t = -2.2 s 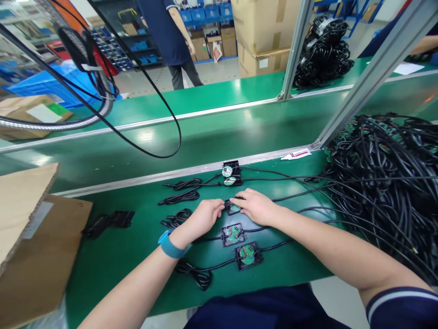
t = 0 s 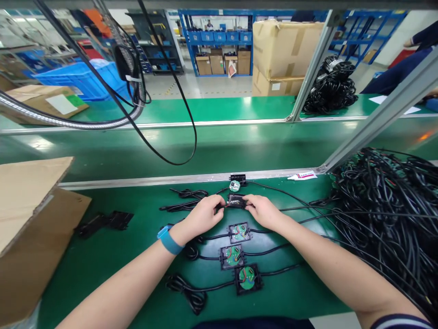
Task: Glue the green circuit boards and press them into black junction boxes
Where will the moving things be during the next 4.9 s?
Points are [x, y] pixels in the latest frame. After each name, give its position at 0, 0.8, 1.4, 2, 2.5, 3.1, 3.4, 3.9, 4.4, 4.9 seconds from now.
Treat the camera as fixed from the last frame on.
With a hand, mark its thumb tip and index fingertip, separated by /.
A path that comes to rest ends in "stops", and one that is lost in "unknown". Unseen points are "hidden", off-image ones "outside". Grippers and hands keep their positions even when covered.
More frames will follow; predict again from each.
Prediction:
left hand: [222, 210]/[225, 208] [234, 199]/[229, 202] [234, 201]/[229, 204] [220, 186]/[218, 192] [198, 204]/[193, 198] [197, 213]/[193, 221] [221, 195]/[219, 185] [229, 176]/[227, 178] [237, 177]/[230, 179] [237, 181]/[234, 177]
right hand: [247, 207]/[242, 201] [248, 209]/[247, 213] [251, 193]/[253, 194] [252, 184]/[252, 186] [251, 185]/[252, 187] [251, 186]/[252, 189] [250, 186]/[251, 189] [252, 184]/[252, 189] [248, 186]/[246, 188] [248, 187]/[246, 190]

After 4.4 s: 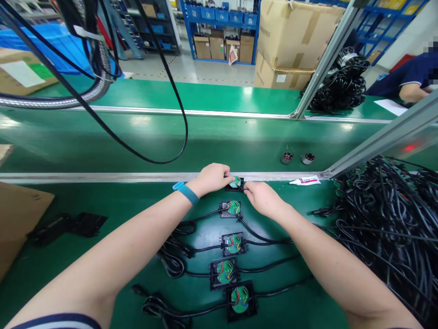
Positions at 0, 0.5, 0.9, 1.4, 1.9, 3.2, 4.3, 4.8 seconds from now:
left hand: [234, 178]/[226, 180] [234, 182]/[231, 177] [233, 186]/[228, 185] [233, 188]/[229, 184] [232, 189]/[231, 186] [236, 195]/[231, 189] [232, 198]/[232, 187] [233, 189]/[230, 186]
right hand: [246, 190]/[244, 191] [246, 191]/[243, 193] [247, 185]/[246, 188] [245, 182]/[246, 188] [245, 182]/[244, 185] [250, 185]/[249, 188] [236, 190]/[239, 189] [234, 191]/[237, 189]

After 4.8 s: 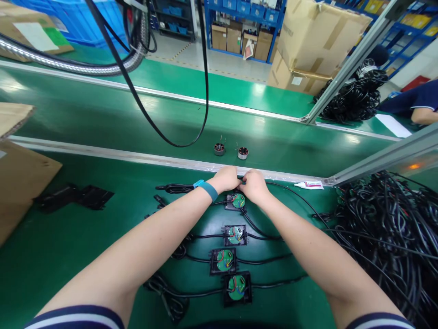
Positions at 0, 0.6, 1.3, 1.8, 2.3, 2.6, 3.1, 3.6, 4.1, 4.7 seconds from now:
left hand: [238, 183]/[236, 180] [240, 182]/[235, 176] [239, 183]/[235, 180] [239, 193]/[240, 179] [238, 192]/[240, 181] [239, 195]/[239, 180] [232, 185]/[230, 189] stops
right hand: [239, 185]/[242, 183] [246, 189]/[245, 181] [243, 185]/[245, 184] [241, 186]/[244, 179] [243, 184]/[247, 185] [240, 190]/[242, 184] [236, 200]/[240, 186] [235, 204]/[239, 185] [237, 204]/[240, 184] [238, 206]/[237, 186]

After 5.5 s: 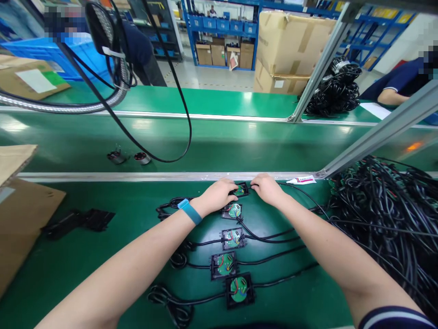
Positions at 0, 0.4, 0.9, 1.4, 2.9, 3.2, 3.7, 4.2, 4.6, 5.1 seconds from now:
left hand: [237, 198]/[238, 191] [236, 198]/[237, 193] [237, 199]/[237, 194] [239, 198]/[239, 190] [231, 215]/[227, 207] [231, 215]/[228, 207] [230, 214]/[227, 207] [229, 214]/[227, 205] [229, 214]/[227, 206] [225, 216]/[221, 211]
right hand: [252, 186]/[250, 186] [239, 190]/[246, 186] [241, 189]/[244, 185] [242, 188]/[247, 184] [246, 220]/[247, 228] [245, 216]/[244, 218] [247, 218]/[247, 219] [249, 217]/[250, 216] [240, 231]/[238, 216] [233, 232]/[234, 219]

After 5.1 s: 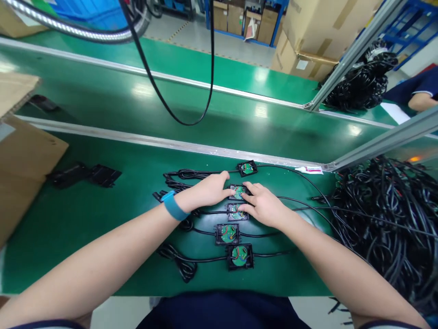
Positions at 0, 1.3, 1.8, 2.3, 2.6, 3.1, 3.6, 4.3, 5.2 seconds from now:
black junction box with green board and cables: [240, 256] [240, 256] [240, 256] [240, 256] [240, 256] [240, 256] [225, 258] [227, 232] [191, 237]
black junction box with green board and cables: [228, 234] [228, 234] [228, 234] [228, 234] [228, 234] [228, 234] [228, 234] [228, 229] [201, 234]
left hand: [233, 191]/[228, 186] [229, 189]/[226, 197] [226, 196]/[227, 194] [224, 195]/[224, 196] [221, 196]/[220, 193] [207, 273]/[208, 251] [189, 268]/[190, 268] [195, 233]/[196, 235] [133, 250]/[162, 243]
right hand: [239, 207]/[240, 195] [235, 219]/[238, 190] [228, 216]/[233, 193] [234, 215]/[238, 193] [241, 202]/[240, 190] [262, 264]/[263, 237] [268, 257]/[268, 257] [286, 242]/[279, 238] unknown

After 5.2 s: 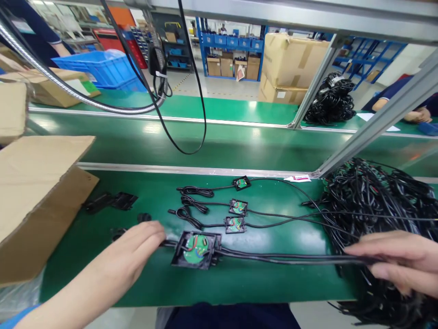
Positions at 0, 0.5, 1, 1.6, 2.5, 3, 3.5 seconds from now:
black junction box with green board and cables: [195, 250] [210, 167] [211, 147] [187, 144] stops
black junction box with green board and cables: [204, 247] [211, 168] [212, 149] [188, 145] stops
black junction box with green board and cables: [235, 224] [235, 224] [235, 224] [235, 223] [235, 210] [237, 184] [233, 167]
black junction box with green board and cables: [238, 207] [238, 207] [238, 207] [238, 207] [236, 209] [237, 184] [234, 168]
black junction box with green board and cables: [241, 183] [241, 183] [241, 183] [241, 183] [241, 183] [237, 181] [234, 167]
left hand: [150, 246]/[170, 243] [186, 168]/[190, 171] [197, 139]/[198, 141] [211, 204]/[210, 200] [213, 215]/[214, 208] [216, 193]/[217, 189] [196, 183]/[205, 176]

